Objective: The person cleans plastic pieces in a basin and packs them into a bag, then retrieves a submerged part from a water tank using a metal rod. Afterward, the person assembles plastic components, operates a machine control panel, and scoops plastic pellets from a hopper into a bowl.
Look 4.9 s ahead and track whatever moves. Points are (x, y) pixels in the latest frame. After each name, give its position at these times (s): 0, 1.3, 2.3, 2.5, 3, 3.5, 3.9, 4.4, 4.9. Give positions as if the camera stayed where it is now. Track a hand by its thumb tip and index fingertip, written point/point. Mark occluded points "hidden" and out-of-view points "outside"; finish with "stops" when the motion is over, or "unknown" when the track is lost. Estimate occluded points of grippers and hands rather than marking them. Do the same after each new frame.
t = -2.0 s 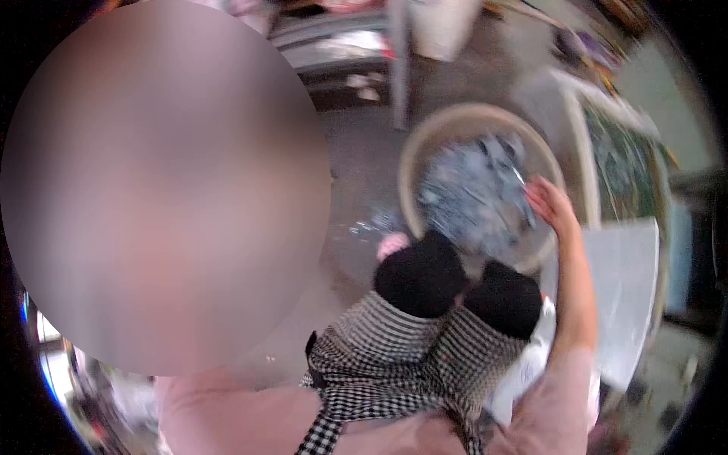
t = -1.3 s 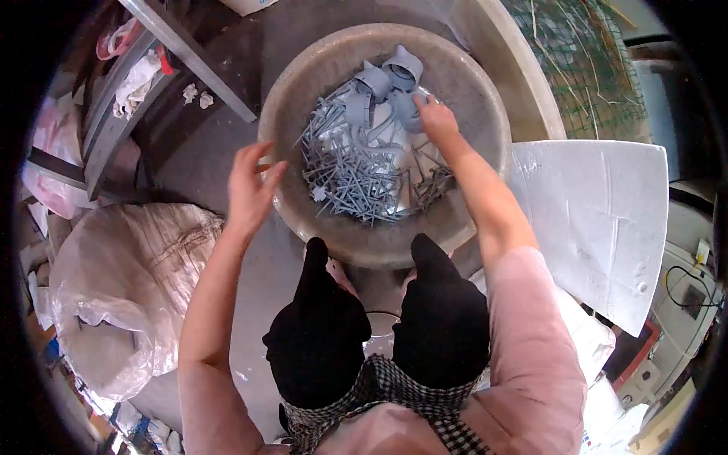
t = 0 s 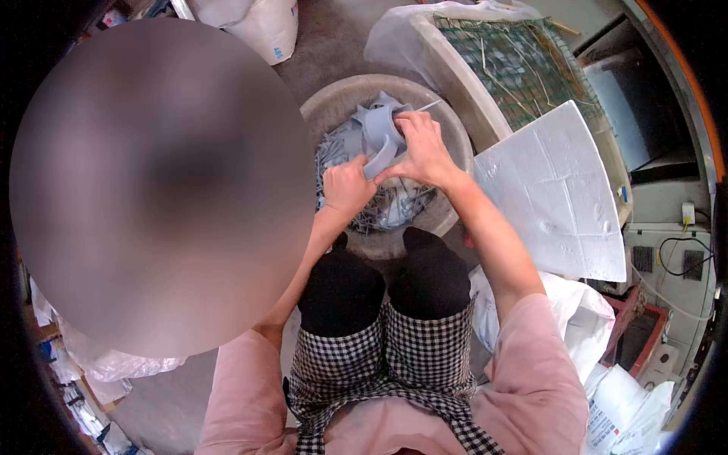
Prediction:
gray plastic ring piece with handle: (382, 132) (376, 165) (347, 178) (345, 170) (333, 137) (371, 131) (362, 149) (306, 158) (303, 123)
gray plastic ring piece with handle: (356, 135) (356, 135) (356, 134) (358, 138) (380, 118) (417, 159) (397, 180) (339, 144) (350, 114)
gray plastic ring piece with handle: (368, 118) (368, 118) (368, 118) (368, 118) (368, 118) (368, 118) (368, 118) (364, 113) (381, 146)
left hand: (381, 172)/(367, 168) (348, 193)/(348, 185) (329, 198)/(329, 194) (328, 191)/(324, 193) (356, 151)/(363, 151) (384, 167)/(377, 186) (376, 182)/(365, 200) (321, 162)/(327, 174) (349, 162)/(336, 146)
right hand: (380, 176)/(394, 125) (395, 149)/(386, 121) (365, 146)/(364, 130) (356, 134)/(373, 128) (408, 123)/(395, 118) (423, 163)/(415, 147) (405, 174)/(416, 163) (362, 125)/(373, 107) (373, 121)/(387, 131)

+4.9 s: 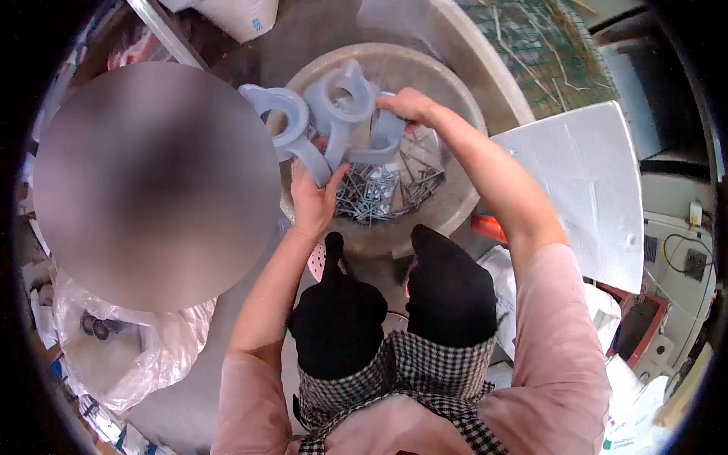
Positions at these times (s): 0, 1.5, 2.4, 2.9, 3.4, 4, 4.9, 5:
gray plastic ring piece with handle: (281, 118) (305, 144) (282, 160) (279, 190) (256, 204) (156, 303) hidden hidden
gray plastic ring piece with handle: (342, 101) (380, 127) (309, 130) (309, 138) (273, 127) (143, 257) hidden hidden
gray plastic ring piece with handle: (382, 136) (404, 176) (353, 132) (359, 125) (348, 158) (185, 239) hidden hidden
gray plastic ring piece with handle: hidden hidden (368, 117) (412, 99) (408, 127) (176, 192) hidden hidden
large plastic-lined sack of gray parts: (131, 341) (131, 341) (131, 341) (131, 341) (131, 341) (131, 341) (115, 321) (113, 331)
left hand: (344, 166)/(326, 146) (373, 198)/(353, 183) (306, 140)/(310, 143) (366, 148)/(354, 141) (314, 153)/(339, 140) (186, 262)/(196, 254) (140, 377)/(139, 377) (171, 401)/(160, 401)
right hand: (371, 107)/(388, 117) (406, 166)/(411, 155) (399, 116)/(398, 115) (377, 166)/(383, 155) (371, 217)/(360, 164) (261, 310)/(232, 256) (124, 327)/(126, 264) (111, 338)/(113, 284)

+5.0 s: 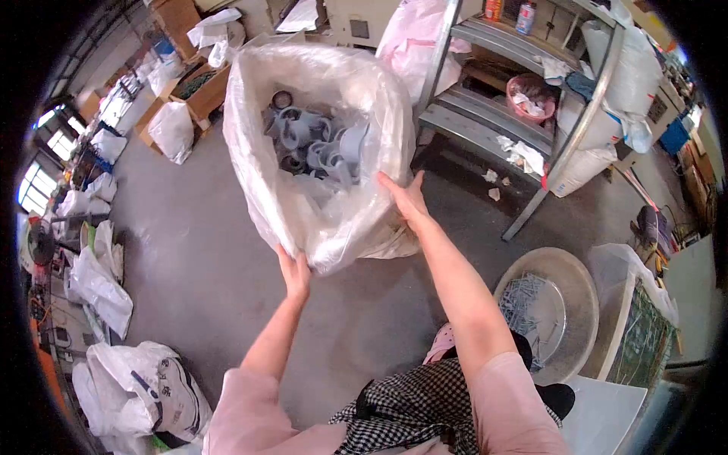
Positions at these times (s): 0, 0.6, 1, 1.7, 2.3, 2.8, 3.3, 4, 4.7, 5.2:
large plastic-lined sack of gray parts: (321, 154) (353, 197) (615, 400) stops
white foam board: (601, 415) (601, 415) (601, 415) (568, 432) (576, 415) stops
long metal rod: hidden hidden hidden outside (584, 443) outside outside outside outside (604, 429)
gray plastic ring piece with handle: hidden hidden hidden (591, 438) (591, 438) (591, 438) (594, 436) (604, 435) (612, 403) hidden
left hand: (300, 248)/(285, 231) (277, 270)/(266, 265) unknown
right hand: (384, 178)/(425, 176) (394, 254)/(419, 222) unknown

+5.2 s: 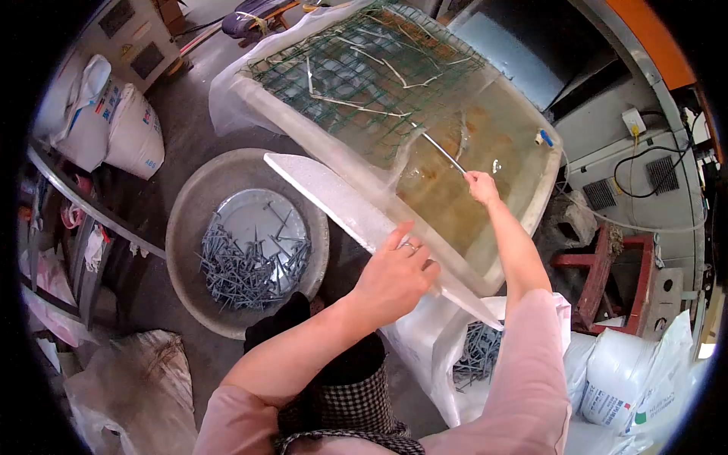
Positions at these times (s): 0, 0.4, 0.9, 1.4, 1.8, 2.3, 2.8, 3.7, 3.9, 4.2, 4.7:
white foam board: (370, 227) (370, 229) (370, 230) (372, 229) (371, 230) (372, 226) (378, 228) (375, 230) (374, 229) (390, 222) (414, 231)
long metal rod: (446, 155) (472, 170) (455, 184) (444, 170) (441, 180) (434, 174) (477, 181) (477, 155) (457, 140) (490, 151) (574, 226)
left hand: (419, 276)/(423, 269) (417, 280)/(420, 274) (419, 278)/(421, 272) (421, 278)/(425, 272) (422, 278)/(424, 272) (424, 277)/(426, 271) (423, 278)/(426, 272) (423, 280)/(426, 274) (425, 276)/(427, 269) (432, 265)/(441, 248) (403, 247)/(413, 184)
right hand: (466, 176)/(466, 177) (512, 204)/(515, 203) (492, 208)/(493, 212) (476, 191)/(477, 194) (470, 200)/(471, 204) (459, 192)/(461, 194) (515, 221)/(515, 223) (494, 185)/(495, 187) (470, 159)/(470, 162) (523, 182)/(525, 181) (622, 292)/(623, 289)

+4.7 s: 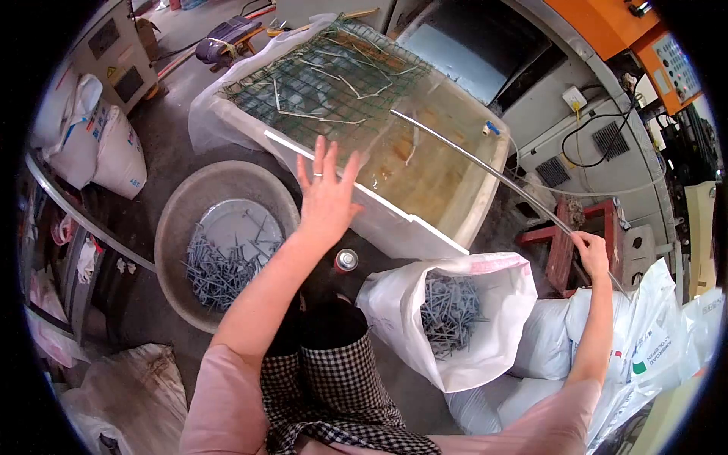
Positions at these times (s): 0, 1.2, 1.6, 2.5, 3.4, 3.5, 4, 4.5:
long metal rod: (512, 185) (431, 158) (376, 164) (509, 191) (521, 191) (517, 191) (520, 175) (528, 200)
left hand: (358, 208)/(357, 155) (217, 337)/(204, 314) (146, 227)/(142, 229) (329, 433)/(299, 430) (265, 432)/(262, 437) (272, 443)/(271, 450) (401, 445)/(386, 451) (429, 408)/(410, 411)
right hand: (571, 233)/(573, 232) (504, 216)/(500, 199) (423, 202)/(420, 211) (629, 295)/(622, 300) (611, 250)/(595, 260) (601, 235)/(586, 246) (598, 221)/(589, 216) (605, 252)/(596, 239)

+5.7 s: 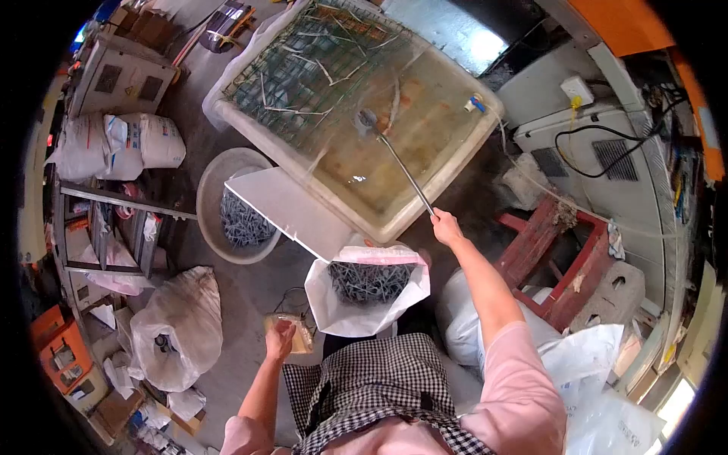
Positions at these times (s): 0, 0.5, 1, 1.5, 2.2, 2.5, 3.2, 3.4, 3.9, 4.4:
large plastic-lined sack of gray parts: (176, 330) (176, 330) (176, 330) (176, 330) (176, 330) (176, 330) (171, 338) (160, 351) (156, 363) (138, 368)
long metal rod: (409, 177) (375, 138) (425, 184) (379, 169) (302, 188) (302, 188) hidden hidden hidden hidden
left hand: (293, 326)/(288, 325) (308, 325)/(302, 322) (307, 326)/(303, 324) (285, 351)/(281, 350) (288, 428)/(290, 429) (293, 443)/(297, 445) (255, 454)/(257, 454) (242, 446)/(244, 446) (214, 431)/(217, 431) (191, 425)/(192, 425)
right hand: (431, 214)/(432, 210) (391, 163)/(391, 160) (473, 262)/(475, 246) (429, 236)/(432, 218) (355, 331)/(351, 313) (298, 353)/(290, 338) (180, 350)/(186, 345) (163, 365)/(160, 359) (137, 365)/(131, 358) (148, 371)/(145, 365)

